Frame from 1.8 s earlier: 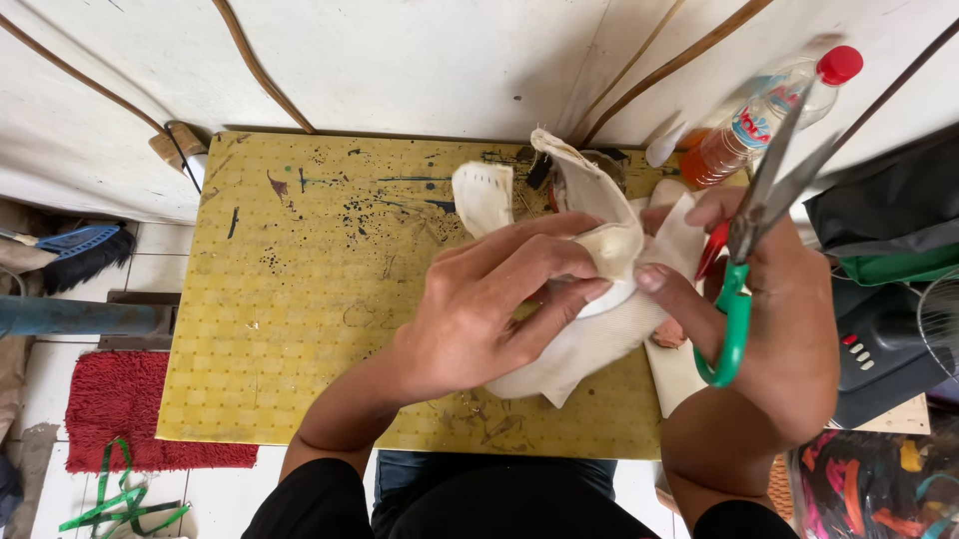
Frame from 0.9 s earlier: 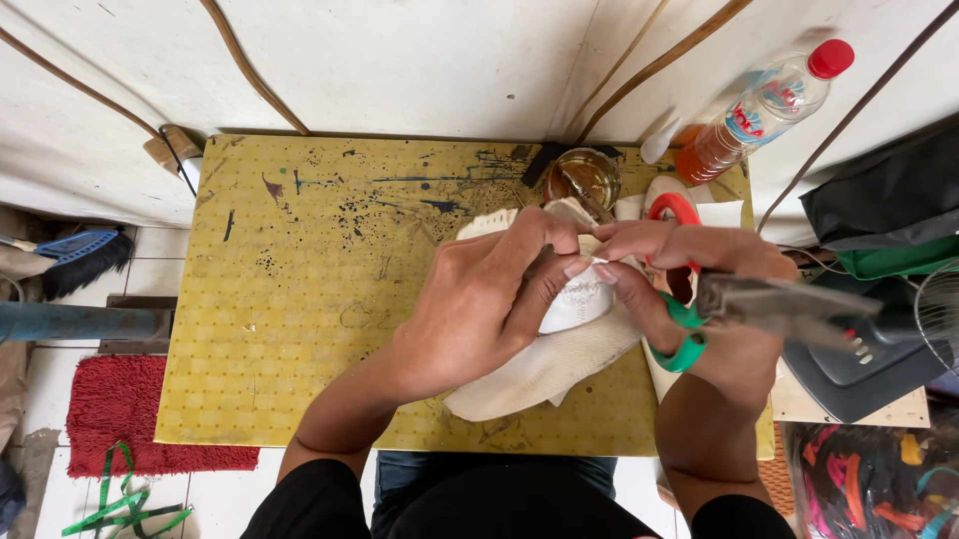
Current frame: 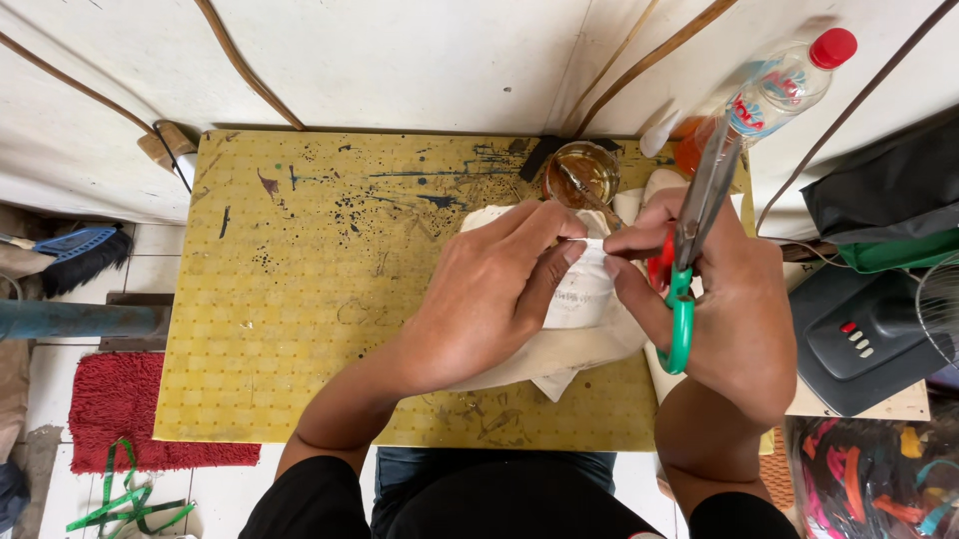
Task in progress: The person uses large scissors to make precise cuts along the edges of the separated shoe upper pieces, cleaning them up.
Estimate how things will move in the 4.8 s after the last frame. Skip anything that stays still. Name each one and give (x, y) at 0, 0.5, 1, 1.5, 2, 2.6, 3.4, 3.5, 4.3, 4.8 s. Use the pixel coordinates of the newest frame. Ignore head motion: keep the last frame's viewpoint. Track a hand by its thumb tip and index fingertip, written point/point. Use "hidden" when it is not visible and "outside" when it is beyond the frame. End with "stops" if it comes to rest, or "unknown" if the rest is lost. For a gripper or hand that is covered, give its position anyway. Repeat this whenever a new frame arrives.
large scissors with red and green handles: (686, 247) (709, 198) (719, 177) (730, 176) (785, 163) (772, 162) (839, 155) (840, 155) (841, 161) (840, 163)
white shoe upper: (569, 299) (579, 323) (583, 308) (609, 219) (639, 219) (629, 220) (673, 221) stops
small white fabric scrap: hidden hidden hidden hidden (586, 252) (569, 248) (540, 217) (530, 220) (540, 217) (516, 203)
left hand: (577, 243)/(578, 240) (594, 256)/(598, 243) (595, 261)/(604, 190) (567, 224)/(564, 178) (574, 252)/(565, 224) (594, 279)/(587, 266) (523, 241)/(523, 232) (513, 221)/(508, 227) (544, 264)/(526, 215) (502, 217)/(506, 168)
right hand: (618, 265)/(652, 227) (621, 262)/(650, 202) (609, 220)/(671, 134) (628, 227)/(677, 192) (688, 225)/(733, 175) (676, 235)/(717, 176) (751, 228)/(780, 167) (752, 230)/(781, 166) (746, 232)/(779, 168) (740, 228)/(781, 171)

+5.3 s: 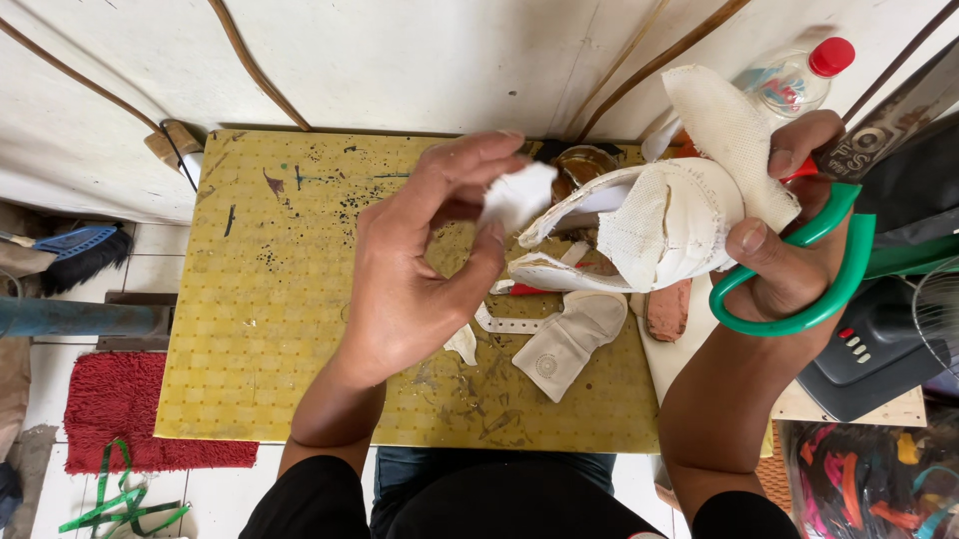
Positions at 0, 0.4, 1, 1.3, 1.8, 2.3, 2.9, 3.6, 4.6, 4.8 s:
large scissors with red and green handles: (842, 165) (835, 190) (851, 195) (840, 184) (815, 216) (795, 203) (809, 215) (796, 220) (523, 401) (520, 402)
white shoe upper: (671, 220) (661, 229) (669, 240) (666, 235) (641, 233) (598, 226) (586, 203) (570, 217) (446, 340) (449, 335)
small white fabric scrap: (518, 195) hidden hidden hidden (447, 273) stops
left hand: (503, 219)/(508, 149) (603, 299)/(578, 172) (584, 274)/(585, 205) (596, 287)/(590, 200) (613, 304)/(603, 201) (561, 250)/(541, 158) (586, 262)/(540, 165) (550, 310)/(546, 313) (491, 414)/(472, 402) (489, 410)/(475, 400)
right hand: (741, 231)/(784, 171) (719, 260)/(775, 195) (736, 271)/(793, 198) (732, 259)/(783, 190) (690, 268)/(752, 217) (668, 229)/(726, 175) (661, 220)/(739, 184) (725, 268)/(702, 215) (475, 435)/(481, 389) (482, 435)/(483, 387)

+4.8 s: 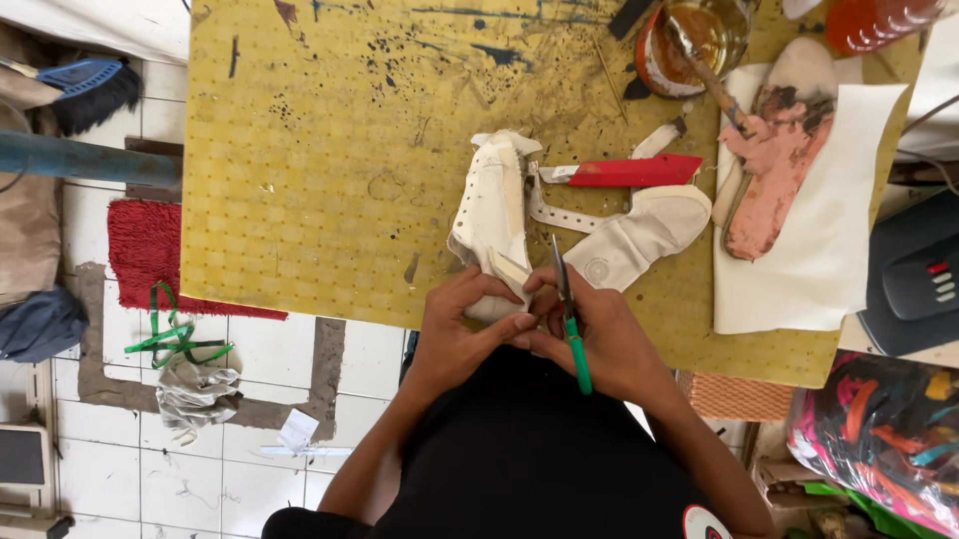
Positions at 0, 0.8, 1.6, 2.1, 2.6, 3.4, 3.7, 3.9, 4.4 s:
large scissors with red and green handles: (569, 311) (609, 296) (629, 311) (608, 322) (615, 302) (639, 329) (649, 312) (648, 317) (616, 334)
white shoe upper: (494, 225) (496, 221) (508, 248) (503, 221) (496, 224) (497, 209) (504, 212) stops
left hand: (533, 317)/(518, 303) (521, 312)/(512, 305) (537, 304)/(535, 300) (542, 295)/(539, 288) (537, 300)/(530, 293) (548, 295)/(527, 273) (543, 288)/(539, 286) stops
right hand: (521, 340)/(528, 289) (538, 315)/(565, 286) (553, 311)/(594, 292) (548, 313)/(574, 292) (545, 317)/(571, 278) (563, 296)/(612, 276) (572, 286)/(629, 270) (569, 282)/(627, 271) (542, 284)/(573, 270)

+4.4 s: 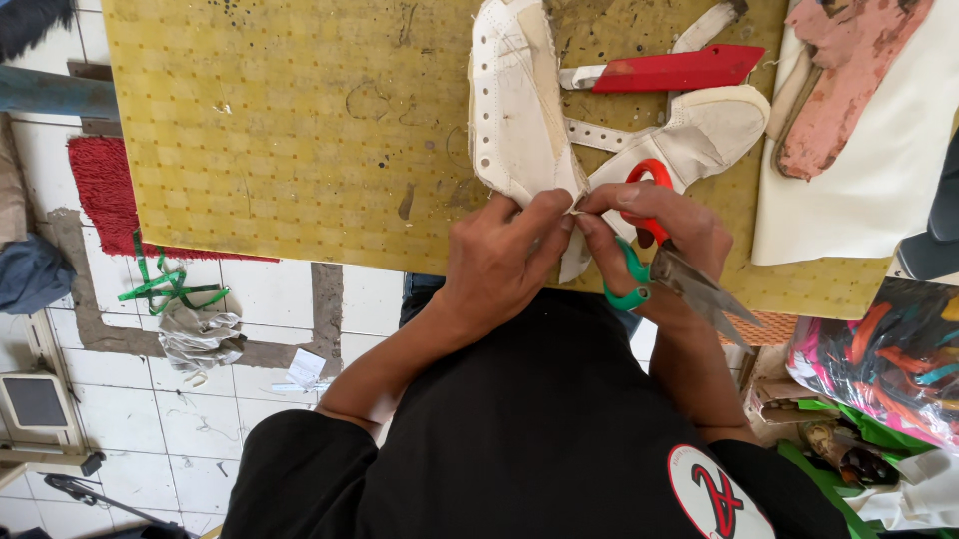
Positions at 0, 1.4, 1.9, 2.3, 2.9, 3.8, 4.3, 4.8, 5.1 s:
large scissors with red and green handles: (661, 266) (650, 270) (660, 254) (652, 264) (672, 253) (702, 201) (644, 275) (666, 245) (680, 238)
white shoe upper: (520, 120) (484, 131) (483, 131) (478, 129) (475, 129) (480, 132) (479, 131) (476, 135) (474, 137)
left hand: (562, 217)/(568, 207) (557, 214)/(554, 213) (550, 211)/(548, 211) (554, 210)/(547, 202) (552, 211)/(549, 207) (584, 222)/(561, 200) (560, 211)/(561, 201) (545, 212)/(549, 204) (561, 228)/(552, 198)
right hand: (567, 209)/(610, 189) (555, 212)/(583, 201) (565, 203)/(632, 187) (558, 212)/(618, 191) (562, 208)/(653, 178) (586, 197)/(661, 149) (566, 206)/(584, 201) (554, 212)/(623, 200) (561, 206)/(644, 178)

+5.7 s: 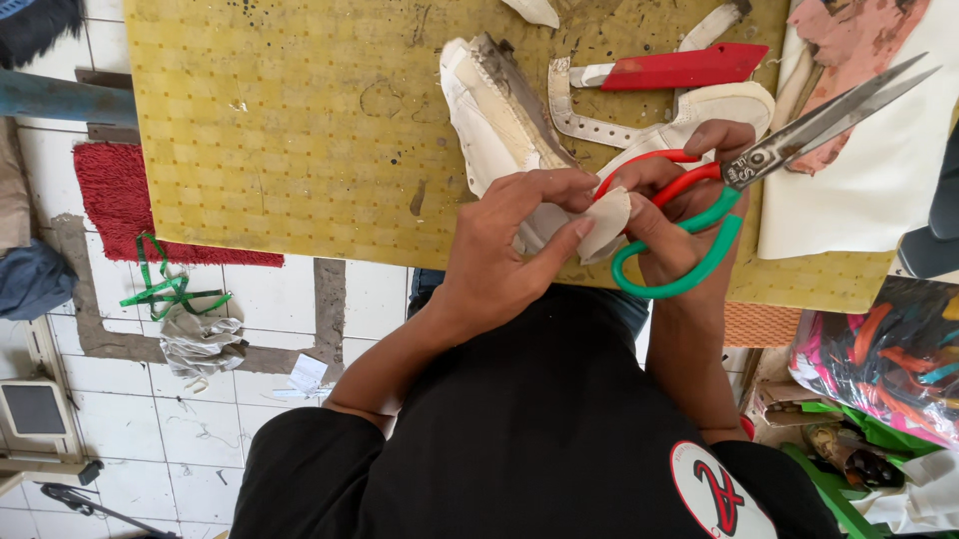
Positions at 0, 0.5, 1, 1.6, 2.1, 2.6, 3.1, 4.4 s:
large scissors with red and green handles: (740, 171) (735, 192) (696, 193) (693, 205) (694, 204) (693, 211) (679, 226) (713, 233)
white shoe upper: (503, 132) (506, 131) (518, 127) (521, 128) (515, 127) (516, 126) stops
left hand: (589, 218)/(591, 181) (589, 209)/(589, 183) (590, 213)/(578, 217) (575, 214)/(568, 228) (569, 207)/(581, 166) (583, 207)/(592, 176) (572, 223)/(588, 176) (599, 208)/(598, 164)
right hand: (621, 187)/(697, 135) (612, 196)/(687, 151) (600, 200)/(624, 188) (608, 222)/(659, 177) (600, 207)/(662, 166) (604, 196)/(615, 180) (613, 203)/(623, 185) (621, 211)/(690, 169)

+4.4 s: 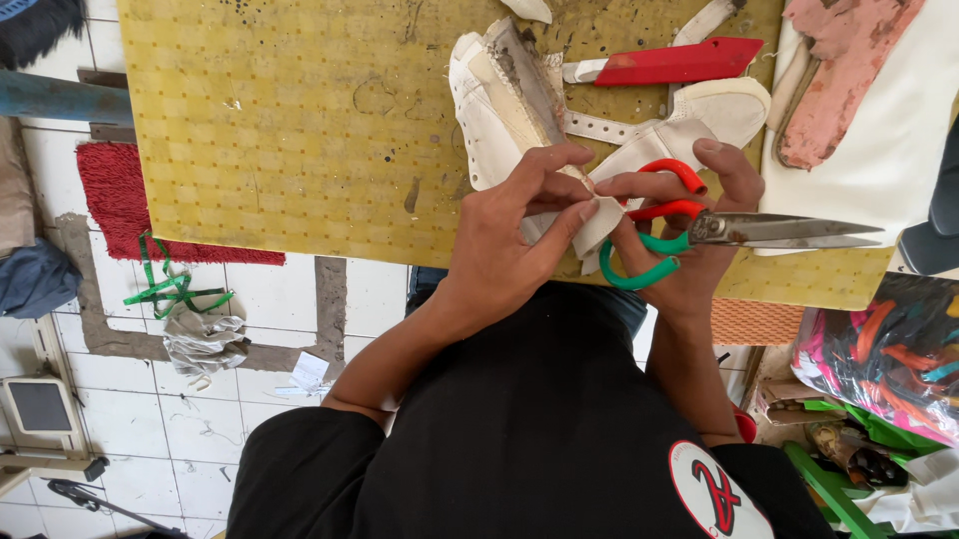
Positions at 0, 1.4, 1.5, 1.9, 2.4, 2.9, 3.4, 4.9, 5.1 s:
large scissors with red and green handles: (704, 229) (700, 229) (704, 251) (706, 240) (696, 264) (695, 246) (697, 246) (725, 186) (699, 189)
left hand: (589, 205)/(587, 160) (602, 201)/(597, 151) (596, 199)/(593, 146) (606, 204)/(595, 145) (599, 200)/(589, 140) (602, 205)/(580, 144) (604, 207)/(584, 154) (570, 204)/(566, 175) (572, 214)/(548, 163)
right hand: (613, 208)/(679, 165) (622, 195)/(659, 176) (616, 201)/(697, 177) (618, 191)/(635, 180) (617, 193)/(713, 204) (603, 194)/(709, 179) (610, 194)/(713, 178) (616, 177)/(705, 130) (590, 197)/(669, 137)

